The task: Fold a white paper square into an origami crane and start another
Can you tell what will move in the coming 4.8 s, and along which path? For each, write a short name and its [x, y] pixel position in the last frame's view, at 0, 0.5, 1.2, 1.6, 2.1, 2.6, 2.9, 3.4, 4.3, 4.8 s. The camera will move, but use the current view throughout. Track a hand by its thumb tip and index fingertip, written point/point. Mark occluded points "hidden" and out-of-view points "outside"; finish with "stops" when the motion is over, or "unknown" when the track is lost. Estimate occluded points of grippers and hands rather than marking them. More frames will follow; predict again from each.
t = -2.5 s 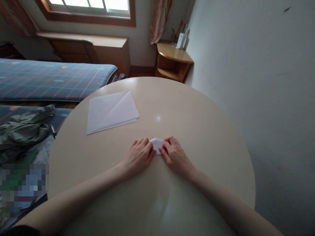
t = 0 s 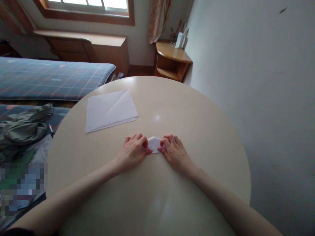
folded white origami paper: [155, 145] [156, 145] [159, 147] [160, 148] [155, 153] [155, 150] [154, 150] [152, 150] [154, 149] [155, 147]
left hand: [150, 149]/[146, 148] [147, 149]/[145, 147] [147, 152]/[155, 145] [148, 152]/[155, 145] [153, 159]/[153, 150] [144, 159]/[151, 154] [142, 154]/[151, 152] [148, 156]/[149, 154] [148, 155]/[152, 157] [153, 152]/[152, 155]
right hand: [159, 148]/[161, 146] [166, 149]/[167, 145] [162, 154]/[159, 153] [169, 145]/[161, 139] [161, 155]/[155, 146] [167, 152]/[160, 148] [164, 155]/[155, 153] [159, 159]/[154, 156] [161, 157]/[156, 157] [160, 151]/[160, 154]

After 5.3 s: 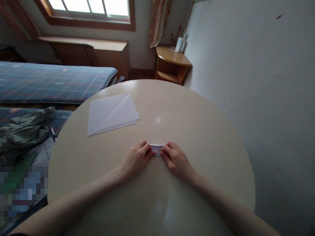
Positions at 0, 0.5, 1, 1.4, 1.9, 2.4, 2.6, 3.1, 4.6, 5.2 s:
left hand: [153, 152]/[150, 155] [153, 151]/[149, 155] [153, 151]/[148, 154] [155, 151]/[149, 154] [155, 151]/[148, 153] [151, 151]/[144, 150] [148, 151]/[142, 149] [147, 155]/[160, 151] [152, 155]/[156, 156] [149, 150]/[148, 145]
right hand: [161, 152]/[162, 157] [161, 151]/[162, 155] [161, 152]/[162, 155] [161, 151]/[161, 155] [160, 152]/[162, 153] [161, 151]/[166, 153] [164, 151]/[171, 153] [167, 153]/[170, 152] [163, 155]/[157, 154] [160, 150]/[161, 150]

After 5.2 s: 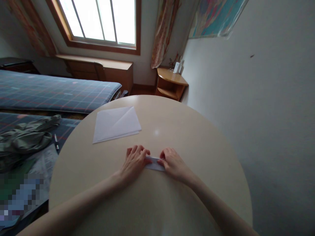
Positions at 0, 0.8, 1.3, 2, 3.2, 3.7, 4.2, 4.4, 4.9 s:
folded white origami paper: [155, 164] [155, 157] [155, 160] [154, 159] [156, 160] [157, 160] [156, 161] stops
left hand: [150, 160]/[149, 155] [150, 161]/[152, 164] [151, 166]/[153, 166] [152, 163]/[150, 158] [151, 165]/[156, 166] [153, 164]/[157, 162] [153, 165]/[156, 163] [153, 165]/[155, 163] [151, 165]/[151, 156]
right hand: [160, 160]/[161, 160] [160, 161]/[158, 163] [160, 162]/[159, 166] [161, 163]/[154, 163] [161, 165]/[158, 167] [161, 165]/[158, 168] [161, 163]/[155, 163] [162, 161]/[155, 162] [159, 157]/[157, 157]

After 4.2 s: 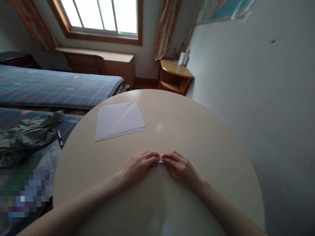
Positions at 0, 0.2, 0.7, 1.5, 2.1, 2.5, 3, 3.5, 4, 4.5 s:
folded white origami paper: [161, 159] [161, 159] [159, 160] [160, 160] [163, 158] [162, 158] [160, 155] [160, 164] [156, 180] [155, 184]
left hand: [157, 164]/[161, 161] [157, 164]/[160, 162] [155, 164]/[155, 154] [152, 162]/[160, 155] [156, 164]/[158, 159] [153, 161]/[157, 158] [152, 153]/[147, 146] [155, 154]/[155, 152] [161, 162]/[159, 165] [169, 178]/[164, 172]
right hand: [166, 162]/[160, 162] [167, 160]/[159, 161] [164, 155]/[162, 155] [159, 178]/[161, 154] [170, 173]/[167, 150] [171, 163]/[164, 156] [173, 157]/[172, 163] [163, 174]/[159, 172] [167, 163]/[167, 166] [168, 165]/[168, 166]

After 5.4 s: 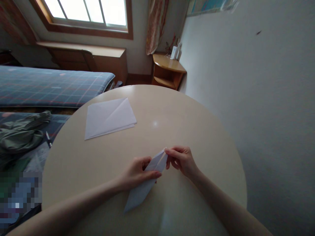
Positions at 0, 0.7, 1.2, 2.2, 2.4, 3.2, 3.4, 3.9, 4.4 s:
folded white origami paper: [147, 180] [145, 184] [142, 189] [141, 192] [141, 190] [141, 193] [140, 195] [138, 193] [138, 195]
left hand: [161, 174]/[157, 171] [159, 182]/[146, 182] [155, 185]/[147, 185] [158, 173]/[154, 179] [156, 170]/[151, 178] [158, 172]/[156, 180] [158, 174]/[156, 182] [154, 175]/[151, 182] [154, 177]/[152, 183]
right hand: [165, 149]/[167, 158] [163, 167]/[167, 166] [165, 169]/[166, 168] [161, 164]/[160, 156] [160, 169]/[164, 169] [160, 165]/[164, 171] [160, 166]/[164, 172] [164, 164]/[168, 165] [165, 167]/[167, 170]

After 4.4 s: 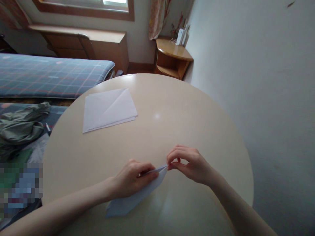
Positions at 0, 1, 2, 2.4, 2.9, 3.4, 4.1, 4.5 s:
folded white origami paper: [138, 192] [137, 193] [136, 191] [139, 188] [150, 162] [155, 148] [154, 156] [155, 156]
left hand: [155, 173]/[153, 180] [155, 174]/[153, 180] [157, 170]/[151, 177] [158, 169]/[152, 173] [157, 168]/[153, 168] [153, 141]/[148, 142] [147, 153]/[153, 152] [146, 159]/[152, 154]
right hand: [167, 164]/[169, 167] [167, 163]/[170, 168] [168, 154]/[171, 146] [161, 159]/[166, 165] [173, 145]/[168, 146] [158, 132]/[158, 135] [163, 153]/[154, 151] [163, 158]/[155, 155]

